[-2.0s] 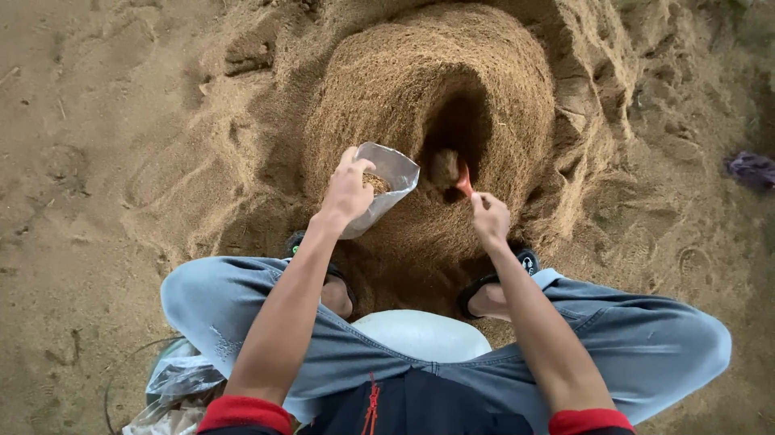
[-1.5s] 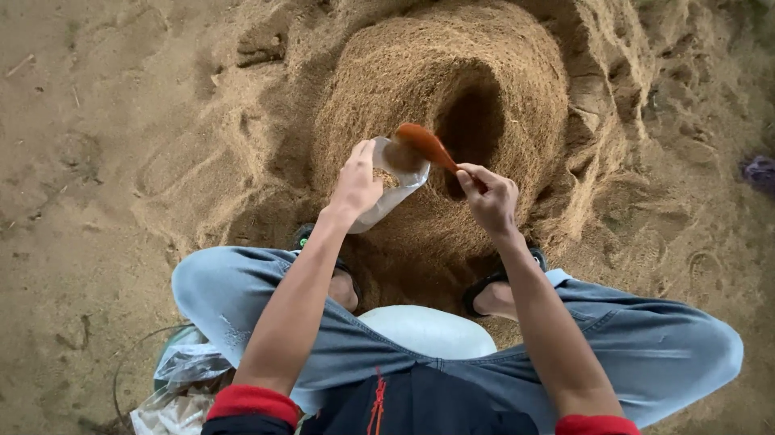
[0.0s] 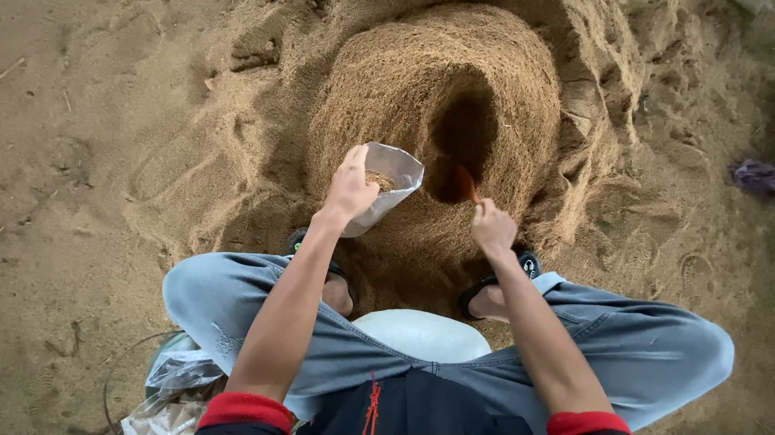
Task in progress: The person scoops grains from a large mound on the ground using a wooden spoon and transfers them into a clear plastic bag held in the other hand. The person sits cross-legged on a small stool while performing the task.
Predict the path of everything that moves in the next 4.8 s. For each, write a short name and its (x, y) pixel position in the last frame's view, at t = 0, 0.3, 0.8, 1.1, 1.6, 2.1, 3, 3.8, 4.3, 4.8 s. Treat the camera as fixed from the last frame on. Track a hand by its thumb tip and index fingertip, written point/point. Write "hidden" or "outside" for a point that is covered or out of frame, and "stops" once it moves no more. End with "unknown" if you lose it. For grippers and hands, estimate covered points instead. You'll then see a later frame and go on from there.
orange spoon: (466, 185) (454, 177) (446, 141) (457, 165) (445, 189) (443, 192) (453, 166) (457, 171) (452, 148) (435, 140)
right hand: (478, 204)/(476, 207) (467, 199)/(462, 199) (467, 170)/(466, 163) (476, 195)/(471, 183) (459, 205)/(460, 201) (461, 206)/(460, 204) (473, 182)/(470, 181) (466, 188)/(467, 190) (461, 169)/(462, 170) (454, 163)/(458, 160)

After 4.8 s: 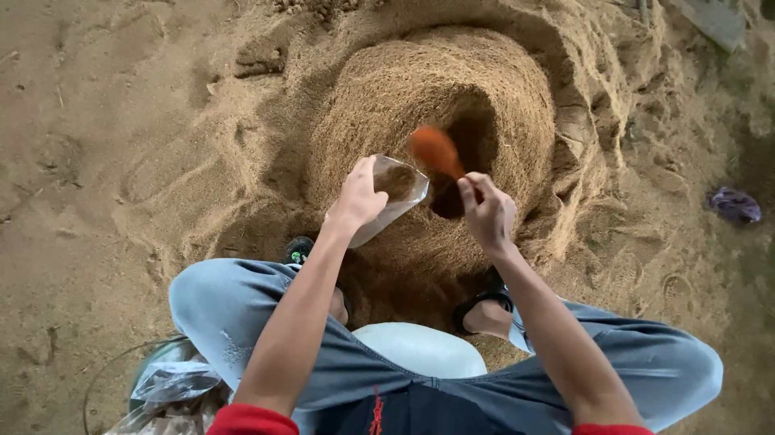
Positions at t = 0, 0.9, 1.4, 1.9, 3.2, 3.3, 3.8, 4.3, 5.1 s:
orange spoon: (443, 157) (454, 162) (456, 159) (457, 190) (463, 153) (453, 165) (449, 186) (428, 171) (463, 181)
left hand: (379, 198)/(374, 161) (378, 190)/(373, 155) (376, 189)/(373, 155) (378, 189)/(374, 155) (368, 194)/(370, 178) (369, 193)/(371, 171) (371, 193)/(371, 163) stops
right hand: (462, 180)/(465, 177) (461, 183)/(460, 186) (471, 184)/(474, 182) (456, 196)/(458, 193) (474, 178)/(470, 168) (463, 185)/(461, 177) (455, 198)/(458, 195) (440, 191)/(441, 182) (470, 204)/(471, 199)

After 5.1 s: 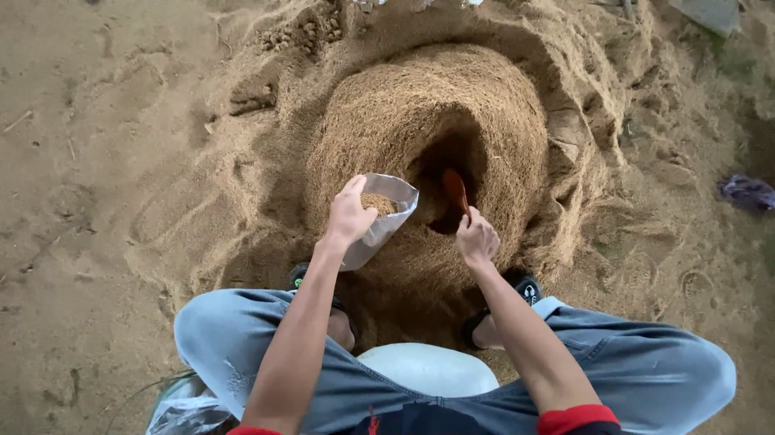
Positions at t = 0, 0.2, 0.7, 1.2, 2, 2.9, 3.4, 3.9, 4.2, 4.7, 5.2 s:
orange spoon: (458, 193) (446, 218) (426, 185) (458, 188) (428, 189) (442, 208) (414, 191) (460, 183) (450, 218) (437, 183) (438, 161)
left hand: (370, 213)/(365, 182) (373, 214)/(367, 184) (374, 215)/(369, 183) (372, 214)/(367, 183) (377, 215)/(371, 184) (369, 218)/(365, 183) (367, 225)/(363, 186) (356, 242)/(358, 188) (351, 229)/(347, 184) (356, 224)/(356, 185) (356, 223)/(355, 184)
right hand: (466, 216)/(467, 210) (446, 228)/(448, 225) (436, 205)/(437, 195) (473, 207)/(470, 197) (433, 213)/(432, 202) (448, 225)/(450, 219) (428, 211)/(424, 200) (472, 207)/(471, 197) (447, 222)/(448, 219) (449, 204)/(446, 195) (449, 192)/(447, 176)

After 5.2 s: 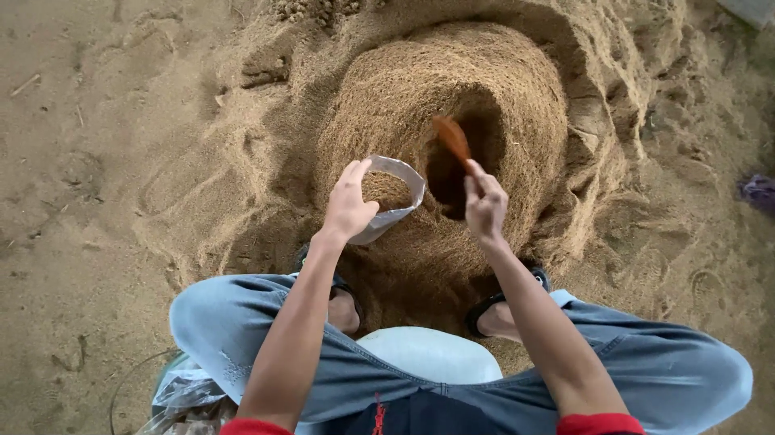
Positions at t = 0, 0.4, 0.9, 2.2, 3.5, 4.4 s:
orange spoon: (458, 144) (456, 186) (453, 186) (472, 184) (469, 159) (438, 164)
right hand: (466, 177)/(466, 160) (467, 200)/(465, 195) (461, 205)/(460, 202) (482, 203)/(484, 201) (488, 188)/(485, 170) (453, 188)/(451, 176)

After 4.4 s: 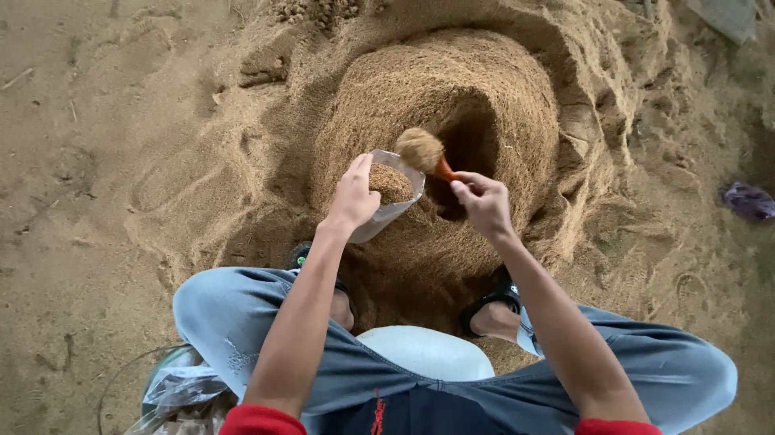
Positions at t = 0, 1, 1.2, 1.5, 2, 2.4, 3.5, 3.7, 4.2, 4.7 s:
orange spoon: (437, 163) (454, 181) (446, 164) (413, 164) (457, 206) (456, 164) (450, 206) (454, 182) (428, 163) (452, 211)
left hand: (369, 195)/(371, 157) (370, 197)/(372, 158) (372, 197)/(372, 156) (372, 199)/(371, 158) (373, 199)/(373, 156) (374, 200)/(371, 158) (375, 194)/(371, 159) (372, 193)/(371, 158) (366, 193)/(371, 153) (351, 201)/(360, 169)
right hand: (452, 186)/(450, 175) (460, 202)/(463, 194) (455, 189)/(456, 177) (437, 189)/(436, 176) (456, 218)/(457, 213) (464, 191)/(467, 179) (454, 217)/(457, 213) (458, 204)/(460, 197) (447, 189)/(446, 175) (458, 221)/(459, 212)

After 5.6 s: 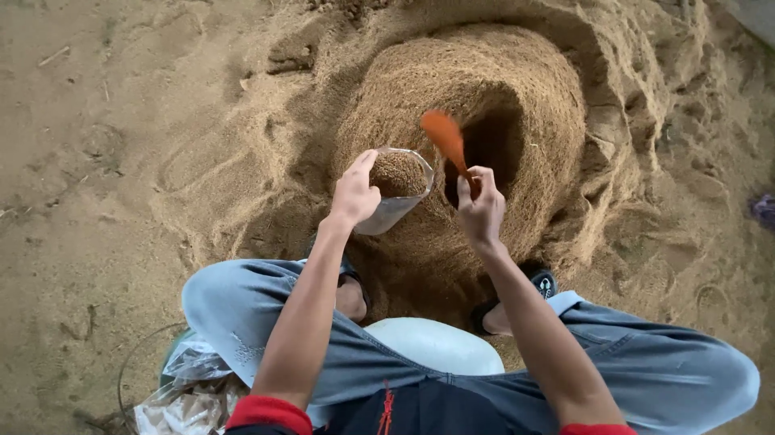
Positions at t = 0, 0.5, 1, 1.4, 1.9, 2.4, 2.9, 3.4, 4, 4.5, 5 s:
clear plastic bag of grains: (396, 188) (385, 196) (409, 230) (477, 269) (543, 204) (512, 165) (509, 167) (557, 171) outside (680, 351) (679, 350)
orange spoon: (451, 143) (411, 145) (441, 178) (507, 219) (617, 141) (559, 108) (543, 115) (603, 112) outside (744, 373) (738, 359)
left hand: (369, 193)/(375, 156) (356, 194)/(353, 204) (371, 232)/(362, 257) (443, 263)/(425, 280) (496, 193)/(480, 213) (475, 159)/(464, 178) (472, 163)/(466, 175) (523, 158)/(501, 182) (763, 268)/(722, 266) (669, 321)/(644, 313) (656, 317)/(636, 309)
right hand: (461, 177)/(465, 174) (414, 177)/(415, 185) (449, 224)/(455, 234) (513, 262)/(522, 270) (590, 199)/(595, 205) (552, 160)/(553, 167) (546, 164)/(544, 168) (610, 168)/(614, 177) outside (710, 393)/(705, 396) (711, 386)/(712, 394)

